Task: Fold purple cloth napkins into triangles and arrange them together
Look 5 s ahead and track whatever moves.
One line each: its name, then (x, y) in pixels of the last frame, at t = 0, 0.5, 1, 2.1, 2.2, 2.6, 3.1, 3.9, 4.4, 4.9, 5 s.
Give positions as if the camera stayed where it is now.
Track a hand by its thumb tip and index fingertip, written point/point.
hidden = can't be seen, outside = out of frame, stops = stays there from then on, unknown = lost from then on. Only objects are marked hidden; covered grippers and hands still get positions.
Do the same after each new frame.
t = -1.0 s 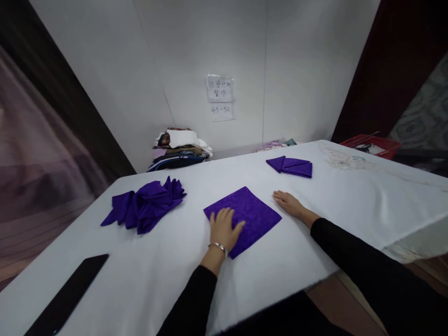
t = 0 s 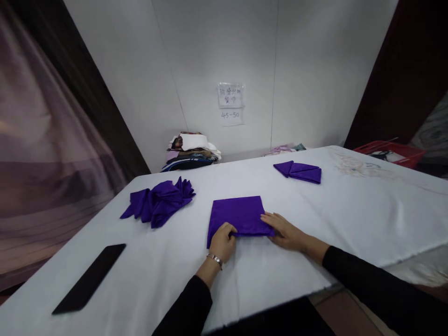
purple cloth napkin: (238, 217) (230, 223) (226, 223) (229, 223) stops
left hand: (230, 238)/(238, 235) (222, 252)/(225, 233) (209, 246)/(203, 230) (202, 256)/(200, 245) (201, 257)/(201, 252) (198, 258)/(202, 258) (221, 232)/(219, 223) (234, 222)/(225, 214) stops
right hand: (272, 237)/(261, 220) (250, 223)/(248, 226) (231, 208)/(231, 209) (230, 210)/(229, 201) (230, 210)/(229, 201) (230, 210)/(228, 201) (230, 211)/(228, 201) (238, 200)/(236, 193) (255, 189)/(254, 187) (225, 217)/(220, 208) (224, 217)/(220, 208)

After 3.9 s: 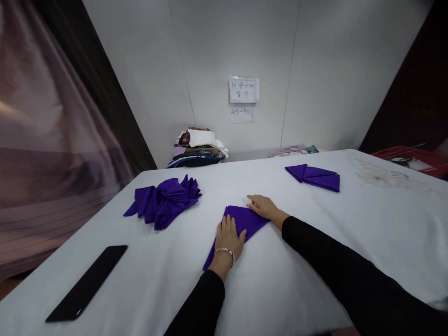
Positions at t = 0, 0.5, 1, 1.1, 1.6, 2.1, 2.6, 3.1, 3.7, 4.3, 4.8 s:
left hand: (244, 230)/(233, 219) (243, 230)/(233, 219) (244, 232)/(233, 220) (244, 232)/(233, 220) (234, 235)/(221, 224) stops
right hand: (248, 205)/(246, 197) (267, 194)/(265, 191) (233, 224)/(228, 212) (233, 224)/(228, 213) (236, 213)/(235, 208) (237, 213)/(236, 211) (238, 214)/(235, 211) (236, 213)/(233, 210) (234, 212)/(231, 210) (231, 212)/(231, 202) (226, 230)/(221, 216)

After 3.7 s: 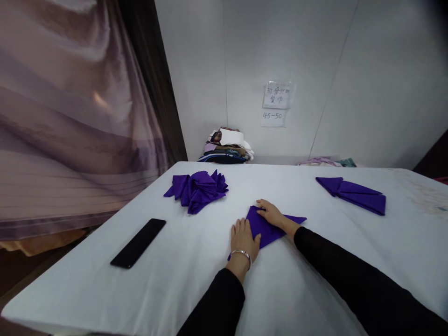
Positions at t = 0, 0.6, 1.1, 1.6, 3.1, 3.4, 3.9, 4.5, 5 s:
right hand: (258, 211)/(256, 209) (256, 211)/(256, 201) (250, 226)/(246, 212) (251, 227)/(247, 212) (252, 243)/(246, 225) (252, 269)/(240, 246) (248, 271)/(237, 245) (259, 210)/(258, 205) (258, 208)/(258, 208)

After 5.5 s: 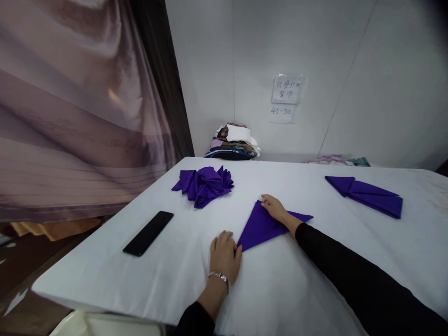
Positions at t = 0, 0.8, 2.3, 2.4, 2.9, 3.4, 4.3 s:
right hand: (263, 204)/(261, 205) (259, 203)/(261, 200) (290, 202)/(289, 196) (293, 201)/(293, 196) (266, 221)/(261, 208) (271, 218)/(267, 205) (277, 219)/(271, 206)

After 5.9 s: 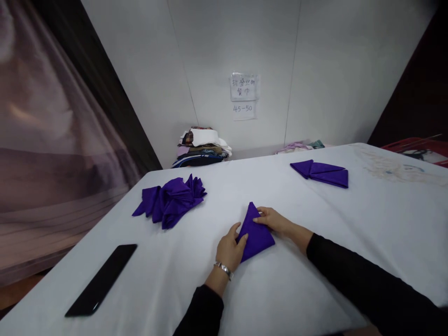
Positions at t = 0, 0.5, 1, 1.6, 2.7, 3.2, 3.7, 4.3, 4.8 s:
left hand: (246, 235)/(241, 223) (243, 234)/(240, 223) (241, 238)/(238, 228) (238, 237)/(237, 230) (226, 231)/(224, 228) (271, 255)/(258, 229) (237, 247)/(233, 236) (220, 246)/(222, 240) (228, 262)/(240, 241)
right hand: (254, 221)/(251, 215) (254, 216)/(252, 208) (252, 213)/(250, 209) (252, 210)/(250, 209) (264, 213)/(264, 214) stops

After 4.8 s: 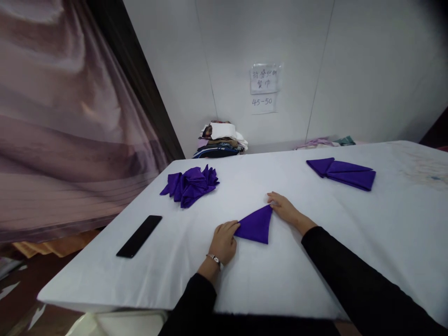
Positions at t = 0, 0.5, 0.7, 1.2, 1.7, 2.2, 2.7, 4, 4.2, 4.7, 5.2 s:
purple cloth napkin: (256, 227) (256, 227) (255, 223) (245, 206) stops
left hand: (230, 241)/(243, 225) (233, 235)/(240, 224) (234, 229)/(239, 224) (229, 214)/(231, 218) (220, 216)/(220, 220) (222, 225)/(223, 222) (225, 224)/(224, 220) (219, 224)/(225, 223) (220, 225)/(224, 221) (231, 220)/(230, 216) (224, 219)/(228, 217)

